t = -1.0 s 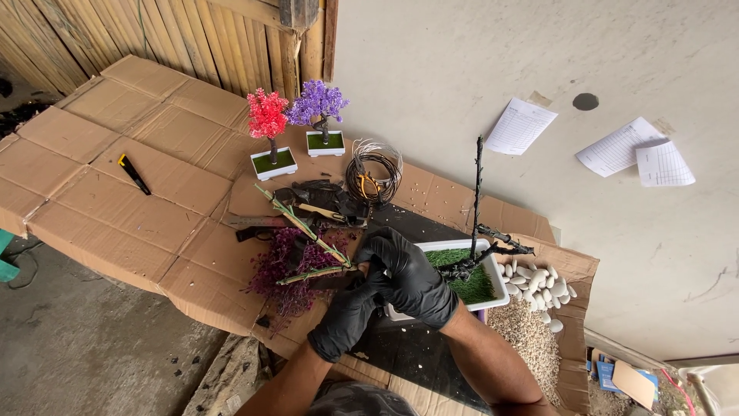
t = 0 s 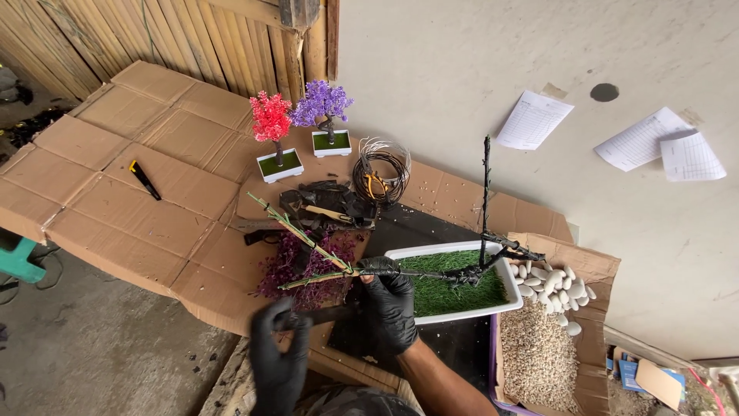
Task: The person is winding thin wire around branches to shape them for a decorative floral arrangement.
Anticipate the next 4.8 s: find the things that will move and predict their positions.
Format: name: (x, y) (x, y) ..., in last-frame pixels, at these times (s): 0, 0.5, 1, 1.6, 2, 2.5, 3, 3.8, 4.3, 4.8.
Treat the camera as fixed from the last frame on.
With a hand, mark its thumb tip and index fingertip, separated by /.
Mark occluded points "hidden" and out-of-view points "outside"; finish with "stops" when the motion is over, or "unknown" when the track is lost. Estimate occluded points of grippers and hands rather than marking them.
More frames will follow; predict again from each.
wire branch frame with black wrapping and green twig ends: (360, 272) (362, 270) (362, 272) (366, 273) (361, 274) (349, 273) (348, 268) (342, 268) (348, 262) (361, 269)
black plastic wrapping strip: (327, 314) (361, 268) (360, 272) (358, 292) (336, 381) (372, 287) (391, 303) (365, 331) (352, 293) (352, 252)
left hand: (311, 320)/(300, 304) (346, 278)/(340, 261) (353, 277)/(354, 251) (352, 276)/(355, 263) (351, 279)/(353, 260) (357, 277)/(351, 261) (355, 276)/(350, 260) (365, 278)/(350, 260) (358, 275)/(354, 256) (358, 275)/(352, 247)
right hand: (362, 273)/(363, 269) (354, 256)/(356, 252) (351, 261)/(353, 262) (357, 299)/(357, 311) (356, 311)/(352, 316) (390, 285)/(384, 275) (440, 280)/(434, 269) (351, 258)/(346, 252) (335, 234)/(328, 238) (343, 216)/(335, 209)

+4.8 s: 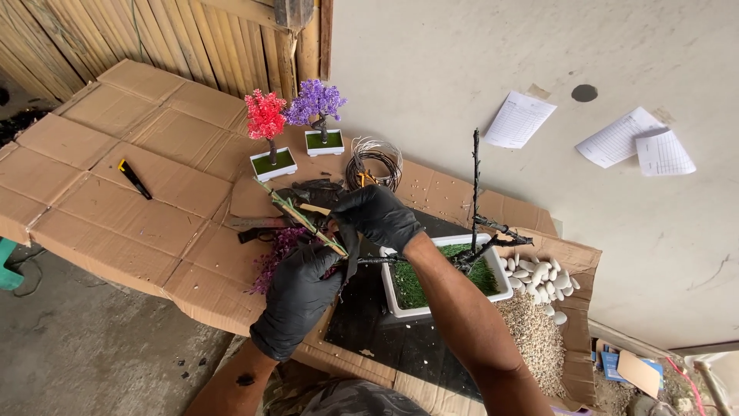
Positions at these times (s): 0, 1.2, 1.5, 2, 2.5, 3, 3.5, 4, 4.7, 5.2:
wire branch frame with black wrapping and green twig ends: (360, 260) (360, 267) (361, 265) (364, 263) (357, 268) (363, 272) (364, 270) (362, 280) (357, 270) (359, 273)
black plastic wrapping strip: (350, 245) (264, 262) (345, 294) (352, 309) (357, 326) (339, 347) (346, 309) (323, 311) (333, 260) (321, 320)
left hand: (358, 266)/(351, 239) (363, 277)/(345, 254) (358, 277)/(344, 263) (357, 272)/(349, 264) (356, 274)/(347, 265) (355, 276)/(345, 284) (362, 277)/(344, 288) (348, 287)/(354, 287) (345, 272)/(346, 259) (340, 273)/(344, 276)
right hand: (340, 210)/(333, 204) (331, 280)/(342, 255) (333, 312)/(340, 294) (338, 285)/(339, 278) (323, 300)/(328, 291) outside/(406, 374) (342, 289)/(341, 285) (331, 293)/(330, 297) (323, 260)/(327, 273) (339, 307)/(334, 324)

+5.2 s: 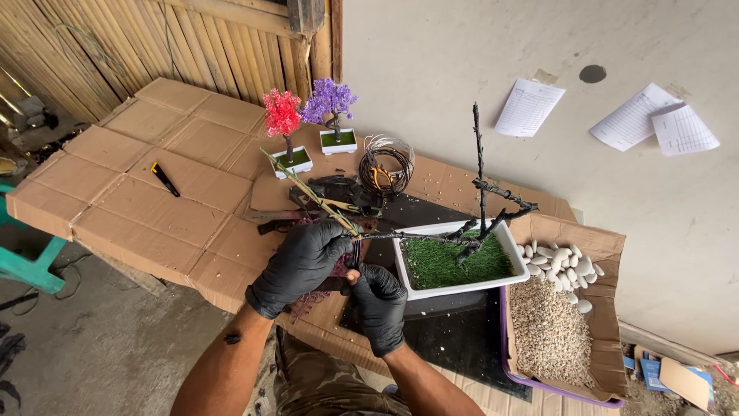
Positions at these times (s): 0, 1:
right hand: (350, 271)/(345, 288) (338, 283)/(332, 294)

